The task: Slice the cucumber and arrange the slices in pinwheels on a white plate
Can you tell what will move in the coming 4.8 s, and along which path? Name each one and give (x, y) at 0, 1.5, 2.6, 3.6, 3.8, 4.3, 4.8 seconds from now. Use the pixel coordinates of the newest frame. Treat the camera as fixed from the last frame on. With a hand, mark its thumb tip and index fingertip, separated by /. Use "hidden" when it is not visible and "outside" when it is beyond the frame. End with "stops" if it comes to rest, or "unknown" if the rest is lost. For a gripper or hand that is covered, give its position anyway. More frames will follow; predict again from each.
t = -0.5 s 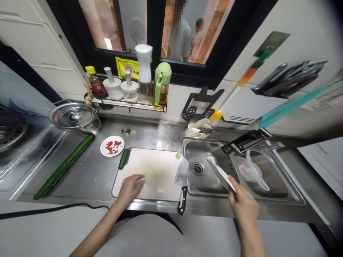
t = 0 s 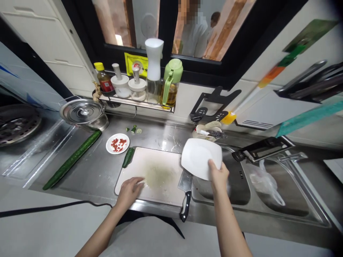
white square plate: (201, 158) (165, 141) stops
black-handled kitchen knife: (186, 191) (186, 191) (186, 191) (185, 191) (185, 191) (186, 191) (191, 197)
short cucumber piece: (128, 158) (128, 158) (128, 158) (128, 158) (128, 155) (127, 155) (139, 168)
left hand: (142, 183)/(144, 179) (137, 187)/(139, 184) (134, 187)/(137, 184) (132, 160)/(128, 153) (132, 157)/(126, 150) (131, 156)/(128, 150) (141, 170)/(140, 160)
right hand: (210, 160)/(212, 159) (172, 141)/(175, 140) (170, 141)/(178, 143) (184, 193)/(192, 187) (184, 193)/(192, 186) (186, 192)/(191, 189) (188, 197)/(195, 194)

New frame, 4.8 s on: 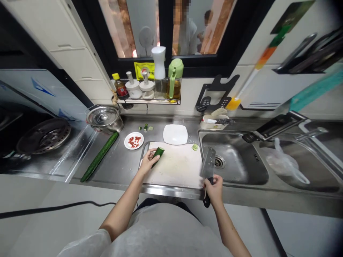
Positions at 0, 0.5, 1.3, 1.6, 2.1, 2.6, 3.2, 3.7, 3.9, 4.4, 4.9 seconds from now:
black-handled kitchen knife: (207, 173) (187, 166) (172, 170) (171, 170) (170, 168) (169, 166) stops
short cucumber piece: (158, 154) (160, 166) (160, 168) stops
left hand: (159, 156)/(157, 149) (163, 170)/(162, 161) (161, 171)/(163, 165) stops
right hand: (205, 178)/(211, 175) (190, 173)/(190, 176) (178, 179)/(177, 178) (180, 182)/(177, 180) (179, 181)/(174, 178) (177, 178)/(173, 177) stops

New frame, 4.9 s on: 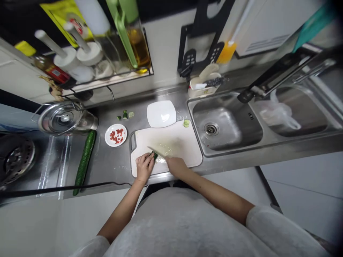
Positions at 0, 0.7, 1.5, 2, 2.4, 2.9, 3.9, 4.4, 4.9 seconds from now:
black-handled kitchen knife: (161, 155) (177, 150) (188, 151) (164, 158) (161, 159) (160, 159) (159, 158) (161, 159) (162, 159)
short cucumber piece: (152, 157) (155, 149) (150, 159) (151, 155) (150, 157) (150, 156) (150, 157) stops
thin cucumber slice: hidden (161, 145) (145, 135) stops
left hand: (153, 159)/(154, 154) (160, 148)/(160, 144) (141, 136)/(140, 132) (152, 159)/(154, 154) stops
right hand: (172, 163)/(168, 162) (183, 151)/(178, 143) (195, 156)/(192, 150) (171, 163)/(171, 160) (173, 166)/(170, 165) (171, 167)/(169, 167) (168, 168)/(165, 167) (169, 169)/(166, 168) (171, 169)/(167, 168)

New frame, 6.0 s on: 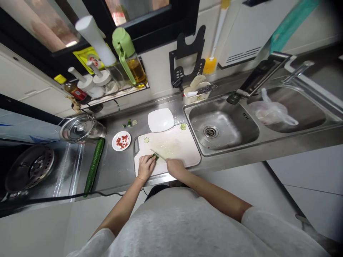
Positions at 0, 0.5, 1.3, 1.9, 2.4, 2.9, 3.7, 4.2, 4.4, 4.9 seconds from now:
black-handled kitchen knife: (162, 158) (170, 156) (182, 158) (188, 159) (178, 155) (165, 161) (162, 161) stops
short cucumber piece: (153, 158) (150, 155) (148, 164) (148, 164) (148, 164) (150, 160) stops
thin cucumber slice: hidden (159, 148) (173, 130) (182, 126) stops
left hand: (154, 161)/(156, 157) (154, 151)/(151, 144) (174, 132)/(175, 130) (182, 126)/(184, 125) (150, 147)/(151, 146) (153, 160)/(155, 156) stops
right hand: (170, 164)/(167, 164) (176, 160)/(172, 152) (187, 167)/(184, 157) (194, 166)/(193, 157) (183, 161)/(184, 161) (171, 169)/(172, 169) (172, 169)/(170, 168) stops

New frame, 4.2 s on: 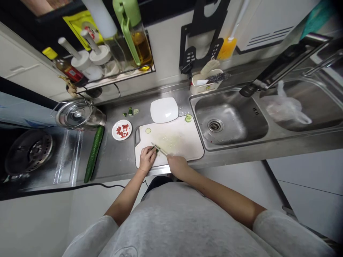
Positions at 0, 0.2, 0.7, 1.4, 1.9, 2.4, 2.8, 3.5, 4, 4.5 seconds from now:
black-handled kitchen knife: (163, 152) (164, 151) (165, 152) (165, 152) (166, 151) (180, 148) (181, 148) (183, 148) (168, 149) (164, 153)
thin cucumber slice: hidden hidden hidden hidden hidden (160, 145) (155, 137) (147, 129) stops
left hand: (155, 152)/(157, 148) (155, 151)/(157, 148) (155, 152)/(157, 148) (155, 152)/(157, 147) (155, 152)/(156, 147) (160, 144)/(159, 142) (152, 135)/(153, 136) (146, 128)/(147, 127) (154, 151)/(155, 148) (155, 150)/(157, 148)
right hand: (172, 162)/(170, 161) (172, 163)/(170, 161) (173, 161)/(170, 160) (172, 160)/(170, 159) (173, 158)/(172, 157) (186, 151)/(182, 142) (188, 152)/(186, 144) (190, 152)/(188, 149) (174, 155)/(174, 154) (175, 162)/(172, 161)

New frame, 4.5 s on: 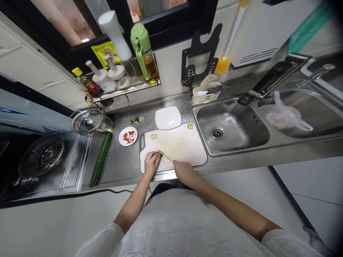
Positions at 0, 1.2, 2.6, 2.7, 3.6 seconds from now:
black-handled kitchen knife: (168, 158) (167, 156) (168, 156) (168, 156) (173, 153)
left hand: (159, 156)/(161, 154) (160, 156)/(161, 156) (160, 156)/(161, 155) (160, 156)/(161, 155) (155, 150)/(155, 147)
right hand: (179, 167)/(176, 166) (175, 165)/(173, 165) (176, 165)/(173, 165) (176, 165)/(173, 165) (179, 161)/(179, 154)

